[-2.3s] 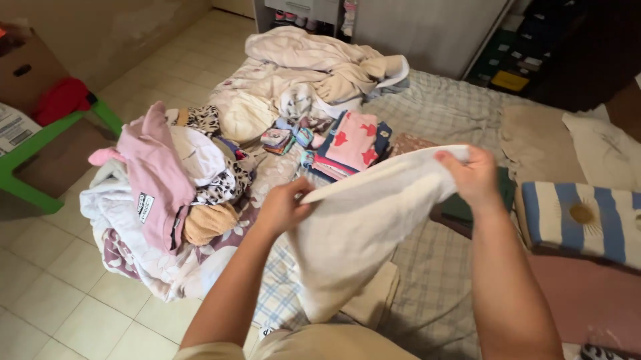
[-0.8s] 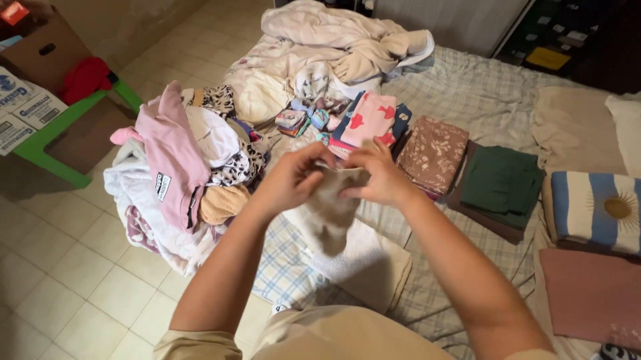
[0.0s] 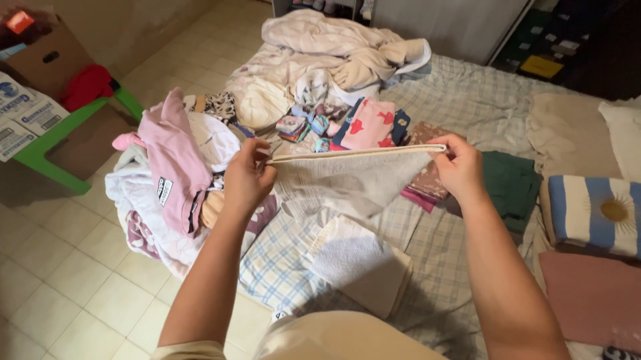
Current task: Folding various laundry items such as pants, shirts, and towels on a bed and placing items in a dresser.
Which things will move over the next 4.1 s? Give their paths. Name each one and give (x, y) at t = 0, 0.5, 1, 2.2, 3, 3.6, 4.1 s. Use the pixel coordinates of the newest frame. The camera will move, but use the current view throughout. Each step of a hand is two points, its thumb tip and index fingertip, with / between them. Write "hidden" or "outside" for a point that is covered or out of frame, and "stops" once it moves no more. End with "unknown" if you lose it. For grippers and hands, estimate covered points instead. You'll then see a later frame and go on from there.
cream hand towel: (351, 182) (385, 161) (336, 198) (367, 221) (401, 212) (384, 208) (376, 195)
folded cream towel: (359, 265) (359, 265) (359, 265) (359, 265) (370, 238) (375, 233) hidden
left hand: (272, 163)/(270, 154) (234, 179)/(290, 176) (278, 185)/(286, 186) (305, 272)/(313, 267) (409, 244)/(408, 244) (373, 297)/(373, 264) (330, 250)/(343, 242)
right hand: (433, 149)/(431, 145) (487, 160)/(442, 139) (408, 181)/(397, 185) (385, 316)/(387, 306) (389, 299)/(398, 300) (387, 276)/(386, 273) (406, 281)/(411, 271)

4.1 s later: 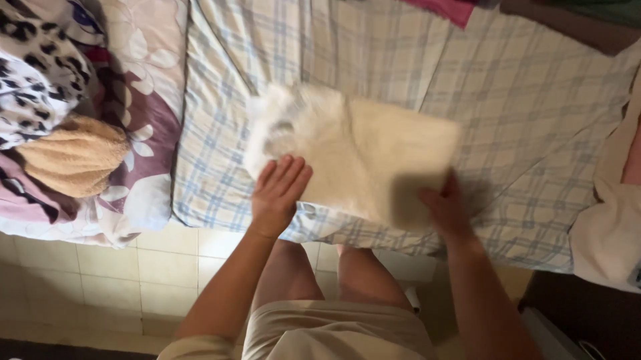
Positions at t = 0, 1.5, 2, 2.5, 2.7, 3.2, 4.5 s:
cream hand towel: (351, 155) (325, 167) (305, 165) stops
colorful cartoon print towel: (88, 25) (88, 25) (88, 25) (88, 25) (88, 25) outside outside
leopard print garment: (35, 75) (35, 75) (2, 82) outside outside outside outside
light orange towel: (75, 155) (75, 155) (75, 155) (75, 155) (17, 116) (56, 117) (56, 117)
left hand: (290, 182)/(307, 167) (132, 164)/(66, 149) outside outside outside outside outside
right hand: (422, 191)/(428, 164) (267, 164)/(290, 124) (73, 155)/(57, 107) outside outside outside unknown

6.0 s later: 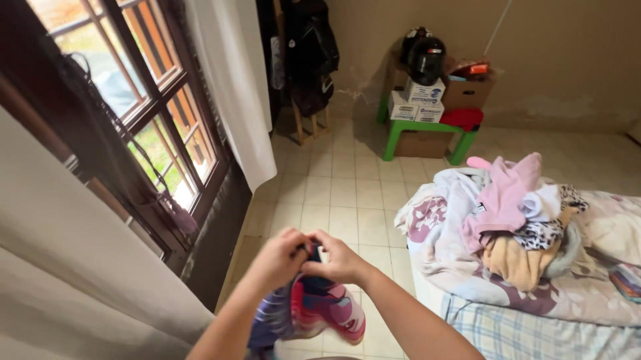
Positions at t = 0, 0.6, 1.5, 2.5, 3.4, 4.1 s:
colorful cartoon print towel: (306, 310) (299, 262) (309, 263) (310, 262) (338, 255) (306, 223)
left hand: (303, 250)/(306, 244) (270, 217)/(269, 212) (263, 246)/(257, 236) (334, 245)/(337, 242) (272, 248)/(270, 239) (206, 161)/(211, 152)
right hand: (302, 274)/(303, 245) (358, 252)/(350, 244) (410, 229)/(405, 223) (332, 248)/(333, 225) (438, 200)/(445, 195) (413, 228)/(404, 229)

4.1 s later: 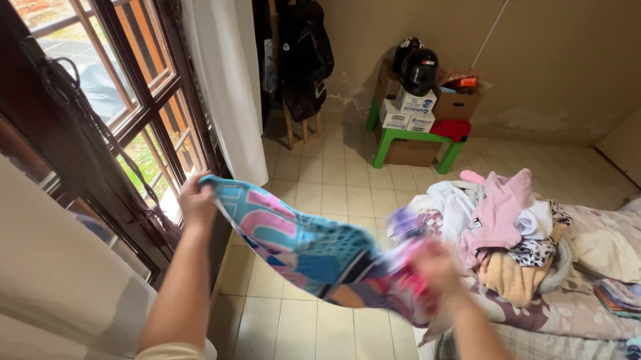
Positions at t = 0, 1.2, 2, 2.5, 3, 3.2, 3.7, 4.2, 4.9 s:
colorful cartoon print towel: (320, 255) (346, 278) (406, 262) (341, 261) (365, 269) (343, 242) (351, 215) (365, 212) (314, 202)
left hand: (206, 182)/(211, 173) (354, 234)/(353, 220) (285, 272)/(289, 268) (221, 207)/(222, 208) (192, 216)/(182, 210) (239, 167)/(226, 166) (340, 197)/(339, 182) (300, 159)/(290, 133) (353, 171)/(341, 147)
right hand: (429, 258)/(418, 258) (375, 188)/(373, 183) (538, 187)/(546, 181) (484, 245)/(486, 241) (561, 271)/(561, 261) (491, 211)/(489, 208) (366, 205)/(378, 172) (453, 177)/(462, 159) (372, 161)/(380, 114)

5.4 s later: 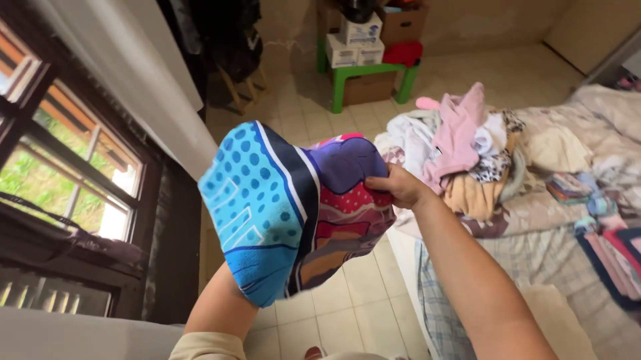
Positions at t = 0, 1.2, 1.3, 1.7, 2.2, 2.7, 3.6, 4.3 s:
colorful cartoon print towel: (295, 205) outside outside outside (558, 346) (553, 347) outside outside
left hand: (292, 209)/(300, 196) outside outside (545, 345)/(550, 337) (520, 312)/(504, 305) (512, 314)/(489, 311) (570, 327)/(558, 324) outside
right hand: (365, 181)/(361, 178) outside outside outside outside outside outside unknown

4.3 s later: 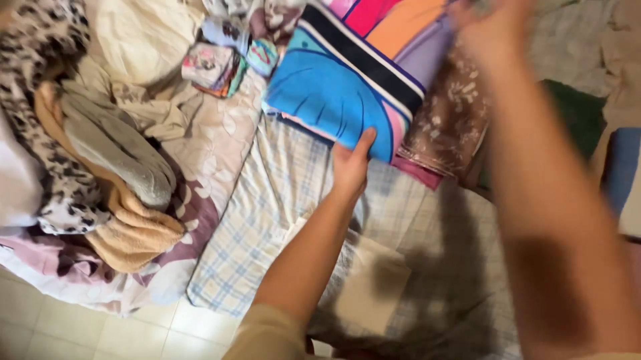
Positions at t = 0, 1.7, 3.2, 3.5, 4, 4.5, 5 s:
cream hand towel: (361, 280) (503, 103) (453, 116) stops
white long-sleeved shirt: (15, 175) hidden (19, 220) outside outside outside (392, 323)
left hand: (370, 132)/(367, 122) (531, 61)/(519, 42) (170, 262)/(164, 242) outside outside outside (298, 325)/(298, 319)

